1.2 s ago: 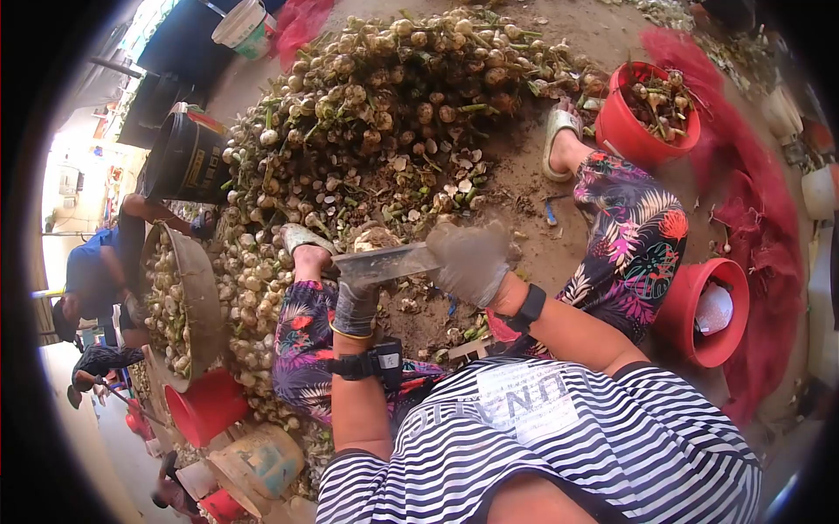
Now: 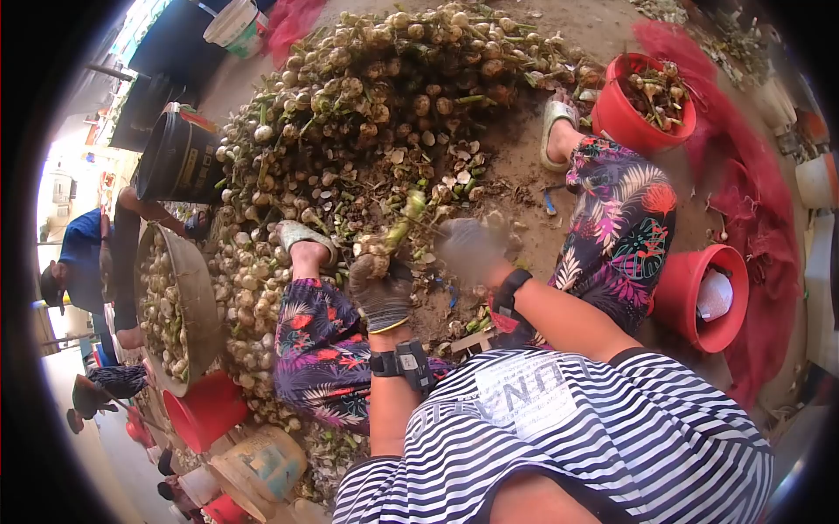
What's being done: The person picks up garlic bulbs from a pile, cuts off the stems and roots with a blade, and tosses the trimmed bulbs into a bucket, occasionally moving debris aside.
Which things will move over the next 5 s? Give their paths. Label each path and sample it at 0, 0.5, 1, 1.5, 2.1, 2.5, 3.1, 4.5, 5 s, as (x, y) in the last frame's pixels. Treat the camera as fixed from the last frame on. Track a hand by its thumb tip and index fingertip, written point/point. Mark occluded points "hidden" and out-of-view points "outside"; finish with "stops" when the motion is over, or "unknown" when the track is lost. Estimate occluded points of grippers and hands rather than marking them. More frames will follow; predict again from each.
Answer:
metal knife: hidden (457, 178) (426, 201) (419, 234) (407, 212) (466, 171) (416, 210) (448, 184) (501, 238)
garlic bulb with stem: hidden (395, 195) (419, 194) (412, 231) (389, 245) hidden hidden hidden hidden
left hand: (363, 260)/(369, 238) (416, 200)/(405, 188) (424, 218)/(432, 207) (425, 251)/(427, 242) (393, 246)/(392, 233) (385, 208)/(374, 196) (416, 236)/(419, 227) (402, 223)/(395, 216) (513, 84)/(509, 81)
right hand: (443, 248)/(449, 240) (469, 212)/(470, 214) (458, 216)/(465, 215) (451, 242)/(460, 238) (438, 230)/(435, 218) (470, 206)/(471, 210) (452, 227)/(453, 220) (461, 219)/(465, 219) (498, 202)/(495, 204)

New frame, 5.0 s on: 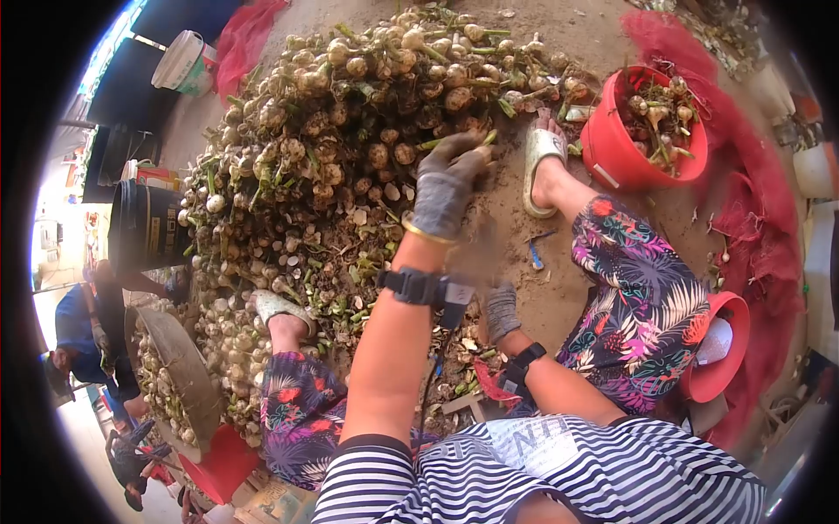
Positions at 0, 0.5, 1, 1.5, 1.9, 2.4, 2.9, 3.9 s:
metal knife: (482, 321) (490, 258) (437, 267) (403, 295) (374, 318) (425, 274) (456, 246) hidden
garlic bulb with long green stem: hidden (408, 149) (404, 252) (397, 354) (363, 351) hidden hidden hidden
round garlic bulb: hidden hidden hidden hidden hidden hidden (411, 199) (359, 363)
left hand: (483, 155)/(477, 143) (419, 146)/(397, 158) (418, 266)/(418, 244) (410, 365)/(404, 338) (369, 354)/(364, 331) (344, 217)/(345, 214) (432, 200)/(412, 192) (382, 373)/(364, 345)
right hand: (476, 279)/(473, 280) (474, 278)/(473, 280) (460, 278)/(466, 278) (456, 314)/(461, 306) (420, 338)/(423, 328) (442, 297)/(445, 289) (461, 274)/(463, 274) (450, 301)/(462, 295)

